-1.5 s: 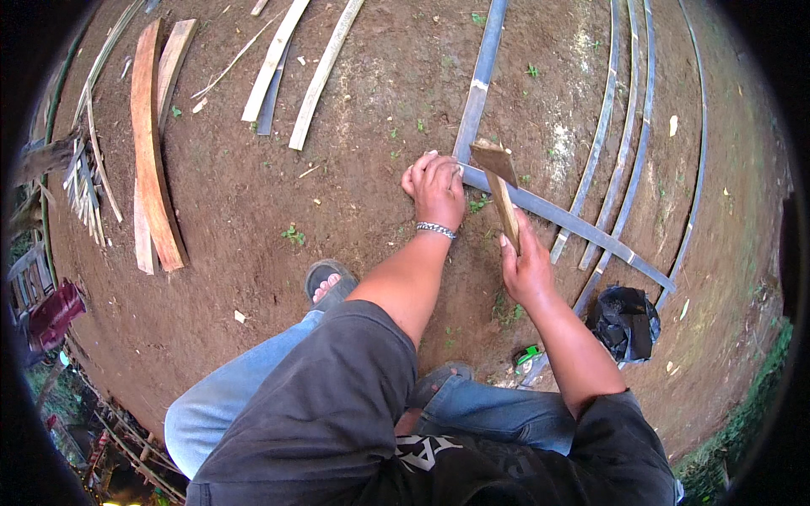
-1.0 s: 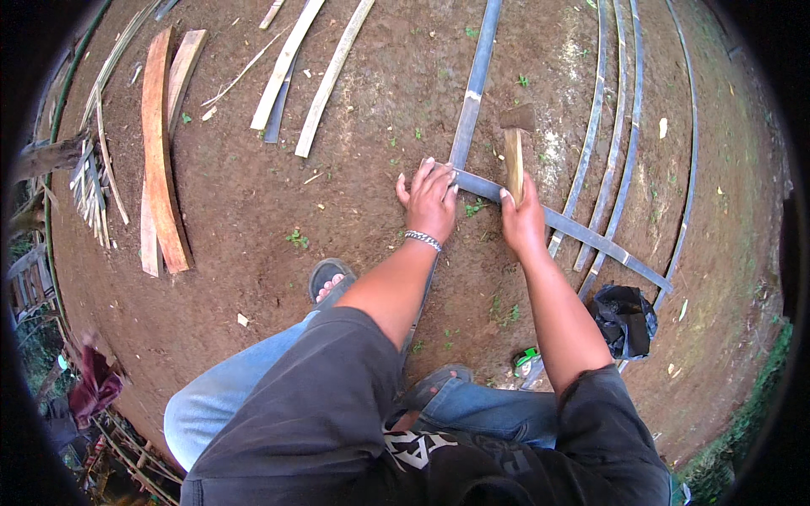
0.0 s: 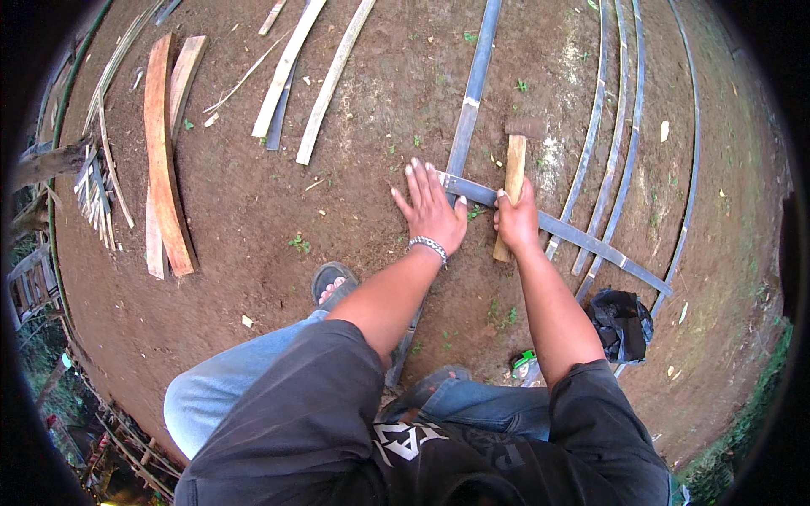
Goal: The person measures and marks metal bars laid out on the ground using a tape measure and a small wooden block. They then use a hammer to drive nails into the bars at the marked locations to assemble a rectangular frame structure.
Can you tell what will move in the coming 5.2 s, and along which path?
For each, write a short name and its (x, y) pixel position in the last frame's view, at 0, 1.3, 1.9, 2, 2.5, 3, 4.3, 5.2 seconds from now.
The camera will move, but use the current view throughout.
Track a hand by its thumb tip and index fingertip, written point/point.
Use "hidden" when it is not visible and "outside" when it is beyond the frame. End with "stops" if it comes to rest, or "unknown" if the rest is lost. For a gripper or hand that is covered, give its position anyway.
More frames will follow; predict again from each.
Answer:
hammer with wooden handle: (514, 177) (479, 212) (482, 209) (498, 209) (493, 196) (529, 198) (477, 226) (456, 231)
left hand: (462, 193)/(423, 162) (473, 206)/(424, 169) (475, 204)/(426, 168) (475, 202)/(425, 166) (478, 203)/(426, 168) (468, 200)/(425, 166) (451, 186)/(446, 184) (431, 174)/(421, 173)
right hand: (500, 194)/(516, 177) (493, 253)/(499, 225) (496, 252)/(502, 225) (498, 250)/(506, 224) (501, 239)/(508, 214) (503, 223)/(518, 208) (460, 246)/(474, 238) (435, 247)/(435, 249)

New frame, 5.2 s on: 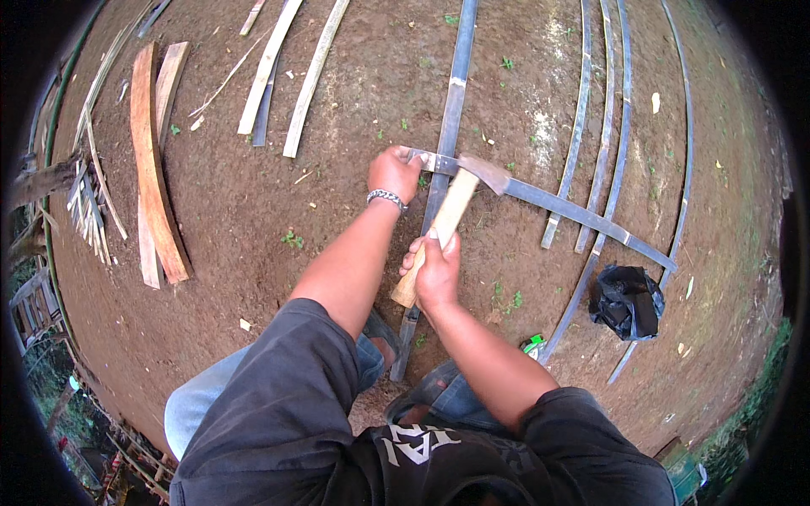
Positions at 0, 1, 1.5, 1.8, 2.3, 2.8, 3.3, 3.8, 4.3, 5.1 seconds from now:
hammer with wooden handle: (452, 213) (479, 211) (477, 200) (478, 202) (479, 201) (480, 198) (481, 186) (480, 192) (478, 187) (490, 181)
right hand: (431, 230)/(431, 232) (463, 230)/(469, 227) (467, 238)/(479, 228) (473, 241)/(485, 226) (473, 241)/(487, 225) (484, 241)/(493, 223) (492, 232)/(499, 204) (491, 237)/(498, 211) (496, 230)/(499, 199) (498, 230)/(502, 199)

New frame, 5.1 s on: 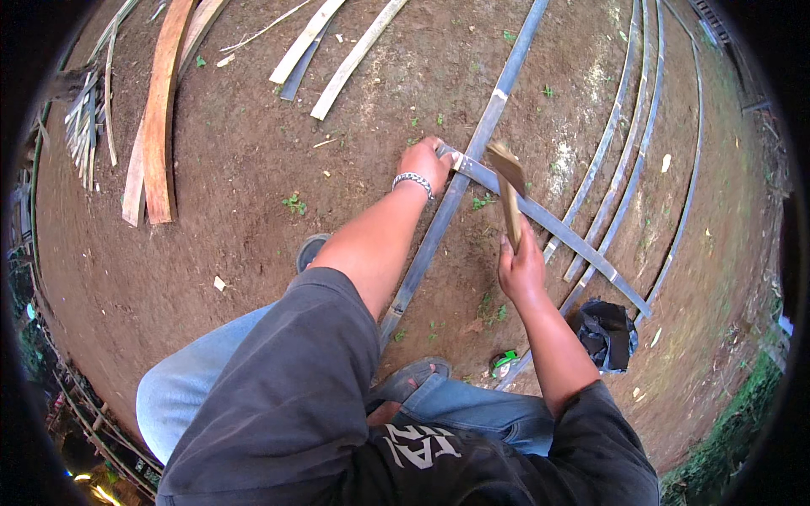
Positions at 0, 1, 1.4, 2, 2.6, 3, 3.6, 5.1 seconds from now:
hammer with wooden handle: (509, 196) (509, 193) (536, 215) (505, 194) (493, 196) (511, 202) (582, 303) (502, 318)
short dark grey crossbar: (557, 228) (555, 230) (558, 230) (554, 228) (556, 231) (550, 226) (553, 237) (568, 242)
left hand: (453, 155)/(442, 149) (452, 156)/(438, 146) (452, 159)/(440, 149) (448, 161)/(441, 153) (446, 161)/(444, 153) (443, 163)/(437, 153) (461, 167)/(452, 151) (524, 322)/(520, 305)
right hand: (505, 243)/(517, 216) (503, 237)/(516, 212) (509, 241)/(523, 216) (502, 239)/(513, 216) (498, 239)/(509, 218) (511, 252)/(522, 235) (561, 345)/(573, 332) (489, 366)/(505, 354)

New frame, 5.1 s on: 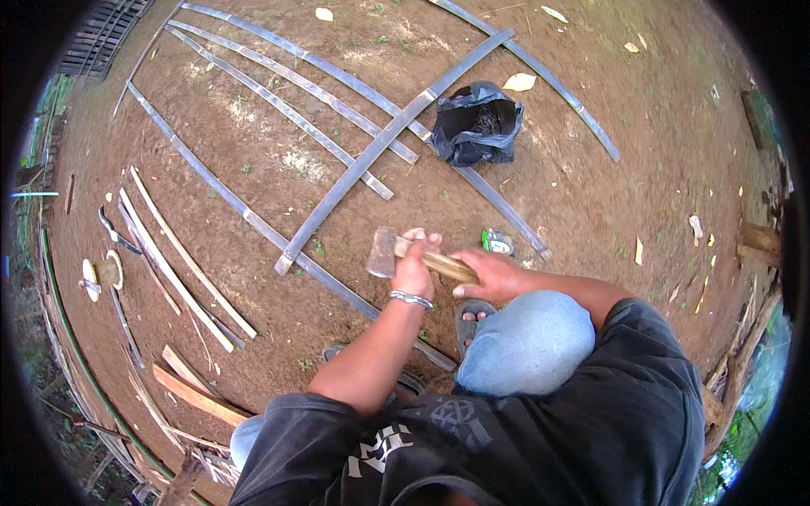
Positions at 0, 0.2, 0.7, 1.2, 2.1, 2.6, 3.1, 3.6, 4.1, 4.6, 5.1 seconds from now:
hammer with wooden handle: (415, 257) (380, 258) (421, 257) (413, 294) (361, 500) (532, 399) (518, 120) (533, 135) (543, 131) (542, 148) (547, 154)
green tape measure: (497, 243) (497, 243) (489, 247) (426, 266) (350, 472) (539, 362) (499, 73) (537, 119) (548, 111) stops
black plastic bag of nails: (477, 124) (477, 124) (477, 124) (477, 124) (598, 15) outside (535, 7) (535, 13) (526, 1) stops
left hand: (425, 235)/(418, 227) (387, 232)/(385, 225) (444, 249)/(441, 238) (429, 262)/(426, 239) (348, 465)/(335, 453) (555, 363)/(523, 370) (510, 60)/(497, 85) (544, 114)/(532, 134) (541, 111)/(532, 128) (529, 124)/(530, 133) (533, 136)/(534, 141)
right hand: (462, 281)/(463, 256) (495, 224)/(502, 202) (487, 269)/(486, 227) (460, 202)/(460, 144) (640, 28)/(628, 22) outside outside/(561, 6) (553, 15)/(542, 12) (452, 19)/(448, 19) (383, 50)/(378, 52) (383, 48)/(374, 52)

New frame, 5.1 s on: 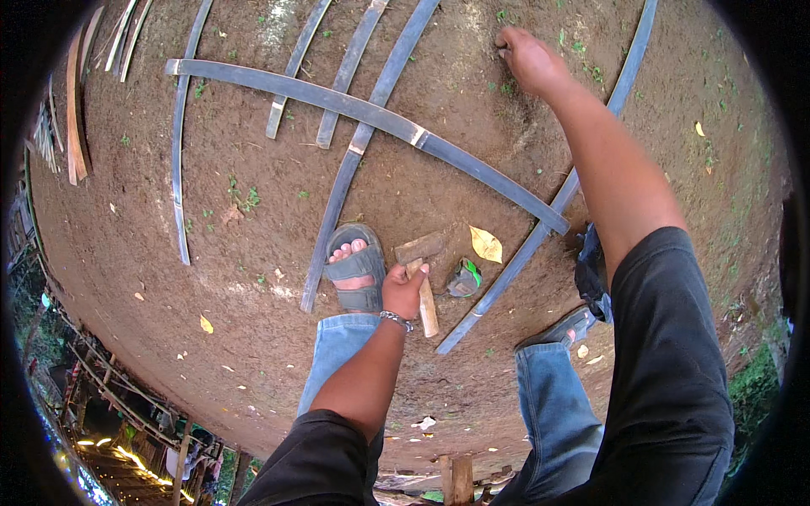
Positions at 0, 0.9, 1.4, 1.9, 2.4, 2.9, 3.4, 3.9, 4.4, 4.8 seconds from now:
hammer with wooden handle: (419, 277) (468, 312) (561, 298) (573, 289) stops
green tape measure: (463, 278) (463, 278) (464, 269) (496, 323) (515, 359) (559, 359) (483, 208) (485, 194) stops
long dark grey bar: (405, 46) (405, 46) (405, 46) (405, 46) (405, 46) (405, 46) outside outside outside (410, 31)
left hand: (426, 266)/(423, 265) (465, 284)/(459, 287) (480, 280)/(454, 253) (512, 341)/(496, 306) (472, 347)/(469, 343) (248, 167)/(260, 163) (313, 278)/(313, 272) (309, 303)/(305, 296) (320, 296)/(319, 289) (322, 298)/(313, 288)
right hand: (511, 53)/(503, 42) (518, 297)/(519, 273) (563, 305)/(561, 285) (510, 339)/(517, 303) (511, 381)/(515, 339) (556, 349)/(558, 321) (476, 226)/(481, 191) (478, 210)/(481, 175) (484, 206)/(487, 170) (484, 209)/(486, 168)

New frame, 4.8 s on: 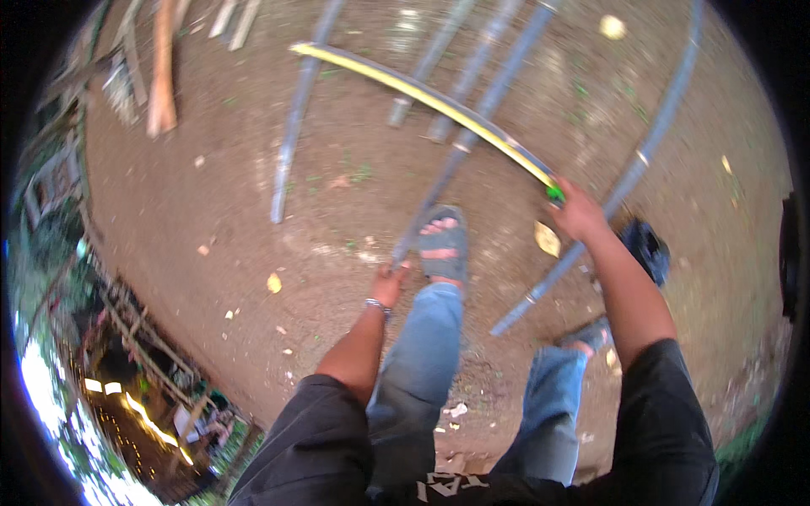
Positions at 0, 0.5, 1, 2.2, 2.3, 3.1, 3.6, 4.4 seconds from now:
green tape measure: (556, 195) (607, 254) (616, 245) (615, 247) (615, 246) (591, 297) (624, 390) (741, 404)
long dark grey bar: (673, 99) (673, 99) (626, 169) (616, 161) (615, 160) (689, 95) stops
long dark grey bar: (510, 66) (519, 81) stops
left hand: (406, 266)/(395, 259) (519, 259)/(504, 240) (570, 261)/(563, 241) (560, 258)/(555, 239) (560, 257)/(555, 238) (531, 224)/(524, 212) (589, 277)/(581, 270) unknown
right hand: (550, 207)/(555, 177) (603, 263)/(610, 239) (616, 257)/(620, 235) (616, 258)/(619, 236) (616, 257)/(619, 236) (589, 311)/(592, 288) (614, 405)/(627, 376) (737, 412)/(743, 397)

